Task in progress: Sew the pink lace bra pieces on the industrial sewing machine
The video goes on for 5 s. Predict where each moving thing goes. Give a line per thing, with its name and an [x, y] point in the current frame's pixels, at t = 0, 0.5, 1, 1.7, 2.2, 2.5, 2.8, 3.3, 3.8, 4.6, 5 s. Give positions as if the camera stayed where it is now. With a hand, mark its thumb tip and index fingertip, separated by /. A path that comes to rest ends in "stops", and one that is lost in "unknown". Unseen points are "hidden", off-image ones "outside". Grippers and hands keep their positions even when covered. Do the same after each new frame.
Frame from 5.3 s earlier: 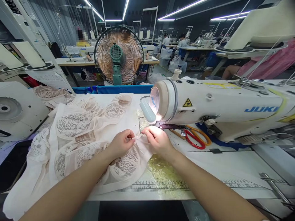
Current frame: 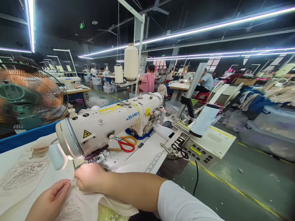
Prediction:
pink lace bra: [78, 207] [75, 214] outside outside outside outside outside outside outside stops
right hand: [77, 184]/[79, 181] [75, 184]/[78, 181] [86, 175]/[76, 175] [80, 181]/[80, 183] [81, 184]/[83, 187] [79, 184]/[81, 187] [78, 184]/[81, 188] [79, 186]/[81, 188] [80, 187]/[81, 188] [79, 185]/[81, 188] [77, 185]/[79, 187]

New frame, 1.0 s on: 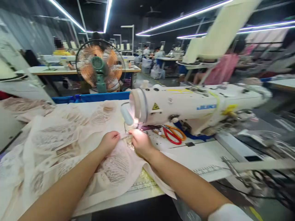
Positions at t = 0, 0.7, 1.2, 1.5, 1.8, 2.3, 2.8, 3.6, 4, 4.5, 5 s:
pink lace bra: [110, 169] [107, 175] [107, 175] [106, 176] [106, 177] [106, 176] stops
left hand: [120, 137]/[121, 139] [120, 140]/[125, 138] [120, 140]/[125, 139] [121, 139]/[125, 140] [122, 142]/[127, 141] [121, 140]/[125, 142] [122, 143]/[126, 142] [122, 141]/[126, 142] [123, 142]/[125, 144] [120, 139]/[124, 140] [122, 141]/[128, 139]
right hand: [133, 138]/[126, 134] [128, 139]/[127, 140] [129, 142]/[130, 144] [128, 141]/[128, 143] [127, 141]/[128, 144] [128, 142]/[129, 144] [128, 143]/[130, 145] [128, 141]/[129, 144] [127, 140]/[127, 143] [134, 141]/[134, 143] [131, 138]/[130, 141]

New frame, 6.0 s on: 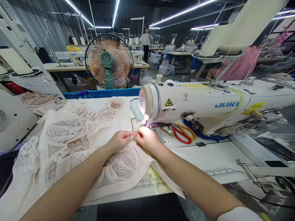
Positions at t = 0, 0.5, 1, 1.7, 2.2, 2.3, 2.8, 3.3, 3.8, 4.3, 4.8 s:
left hand: [131, 137]/[137, 135] [131, 136]/[136, 134] [131, 136]/[136, 135] [129, 134]/[130, 138] [130, 135]/[131, 139] [130, 135]/[130, 139] [124, 135]/[124, 136] [126, 136]/[128, 136] [129, 134]/[128, 138] [129, 136]/[130, 139] [130, 137]/[131, 141]
right hand: [139, 135]/[140, 137] [138, 136]/[139, 137] [139, 138]/[140, 139] [137, 134]/[135, 137] [136, 134]/[133, 135] [137, 134]/[134, 136] [135, 134]/[131, 135] [134, 136]/[131, 134] [135, 136]/[134, 138] stops

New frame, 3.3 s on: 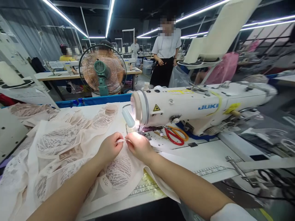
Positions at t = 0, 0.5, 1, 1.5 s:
right hand: [129, 141]/[126, 140] [130, 142]/[129, 144] stops

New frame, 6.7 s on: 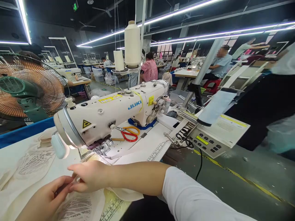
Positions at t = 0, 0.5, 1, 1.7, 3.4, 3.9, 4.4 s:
pink lace bra: [76, 207] outside outside outside hidden outside outside
right hand: [68, 191]/[67, 170] [78, 178]/[78, 182] [73, 193]/[65, 190] outside outside/[145, 218] outside outside

